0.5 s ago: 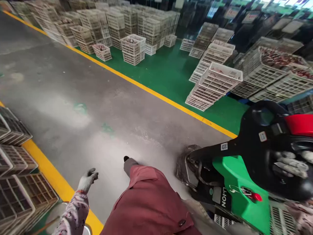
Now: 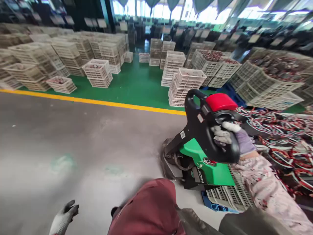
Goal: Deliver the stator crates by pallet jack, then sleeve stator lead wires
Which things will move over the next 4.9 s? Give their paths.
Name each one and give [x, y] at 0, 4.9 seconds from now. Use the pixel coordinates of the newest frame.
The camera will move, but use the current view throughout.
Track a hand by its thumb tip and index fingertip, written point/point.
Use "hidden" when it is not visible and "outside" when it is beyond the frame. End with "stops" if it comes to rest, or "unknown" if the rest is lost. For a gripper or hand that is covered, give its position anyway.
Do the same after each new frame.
green electric pallet jack: [203, 160] [73, 130]
blue pallet loaded with stator crates: [274, 153] [73, 114]
left hand: [76, 205]/[74, 203] [55, 130]/[59, 131]

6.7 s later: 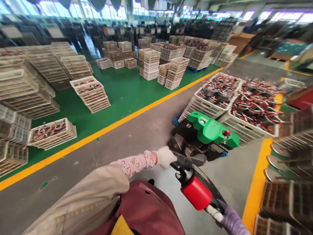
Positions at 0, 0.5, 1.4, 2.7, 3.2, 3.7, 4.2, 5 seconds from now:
green electric pallet jack: [203, 136] [192, 157] [151, 201] outside outside hidden hidden hidden
blue pallet loaded with stator crates: [237, 106] [229, 120] [191, 166] outside hidden hidden hidden hidden
left hand: [168, 164]/[169, 164] [145, 182]/[147, 180] outside outside outside unknown
right hand: [203, 204]/[206, 205] [173, 234]/[182, 233] outside unknown

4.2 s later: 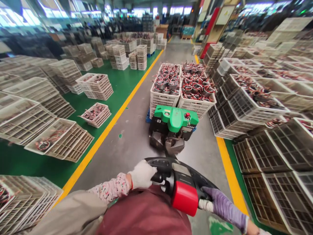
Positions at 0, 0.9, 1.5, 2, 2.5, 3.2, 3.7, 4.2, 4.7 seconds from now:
green electric pallet jack: [174, 127] [165, 140] [152, 132] [154, 130] [164, 129] [185, 110] [203, 92] [208, 78] [212, 68]
blue pallet loaded with stator crates: [181, 88] [173, 98] [157, 90] [159, 89] [169, 87] [184, 78] [198, 66] [201, 58] [205, 50]
left hand: [152, 182]/[154, 177] [137, 209]/[144, 197] [116, 152]/[126, 152] [122, 139]/[129, 139] [130, 135]/[135, 136] [166, 128]/[169, 128] [189, 112]/[190, 112] [206, 94]/[205, 93] [206, 80]/[206, 80]
right hand: [194, 202]/[197, 199] outside/[197, 219] [143, 190]/[156, 186] [151, 169]/[160, 169] [158, 161]/[164, 159] [200, 145]/[202, 143] [219, 119]/[220, 119] [232, 98]/[229, 95] [231, 79]/[228, 79]

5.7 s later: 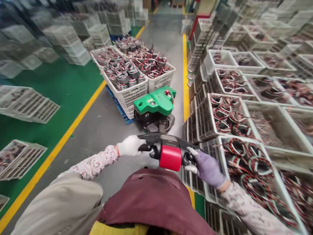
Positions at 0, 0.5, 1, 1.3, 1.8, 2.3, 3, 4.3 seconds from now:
green electric pallet jack: [155, 110] [151, 108] [153, 107] [152, 108] [151, 108] [150, 110] [157, 97] [164, 58]
blue pallet loaded with stator crates: [132, 70] [127, 70] [128, 71] [127, 73] [126, 71] [128, 72] [133, 63] [142, 35]
left hand: [141, 152]/[143, 148] [137, 150]/[142, 145] [127, 144]/[128, 141] [126, 144]/[128, 142] [132, 145]/[134, 143] [133, 141]/[137, 138] [143, 126]/[147, 122] [171, 78]/[169, 78]
right hand: [183, 162]/[185, 147] [186, 160]/[182, 153] [166, 160]/[169, 151] [159, 163]/[167, 148] [172, 149]/[173, 155] [174, 141]/[174, 147] [180, 120]/[179, 124] unknown

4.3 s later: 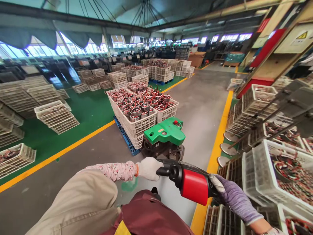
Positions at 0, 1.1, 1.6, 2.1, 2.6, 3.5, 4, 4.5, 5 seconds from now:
green electric pallet jack: [164, 138] [171, 108] [170, 97] [167, 93] [161, 90] [147, 86] [140, 85] [138, 84] [135, 82]
blue pallet loaded with stator crates: [142, 106] [154, 88] [157, 79] [157, 77] [153, 74] [138, 72] [132, 72] [129, 71] [128, 70]
left hand: [158, 179]/[160, 173] [193, 130]/[190, 129] [190, 116]/[186, 116] [188, 108]/[183, 109] [174, 106]/[171, 107] [156, 101]/[155, 102] [151, 98]/[149, 99] [147, 97]/[145, 98] [144, 95]/[144, 97]

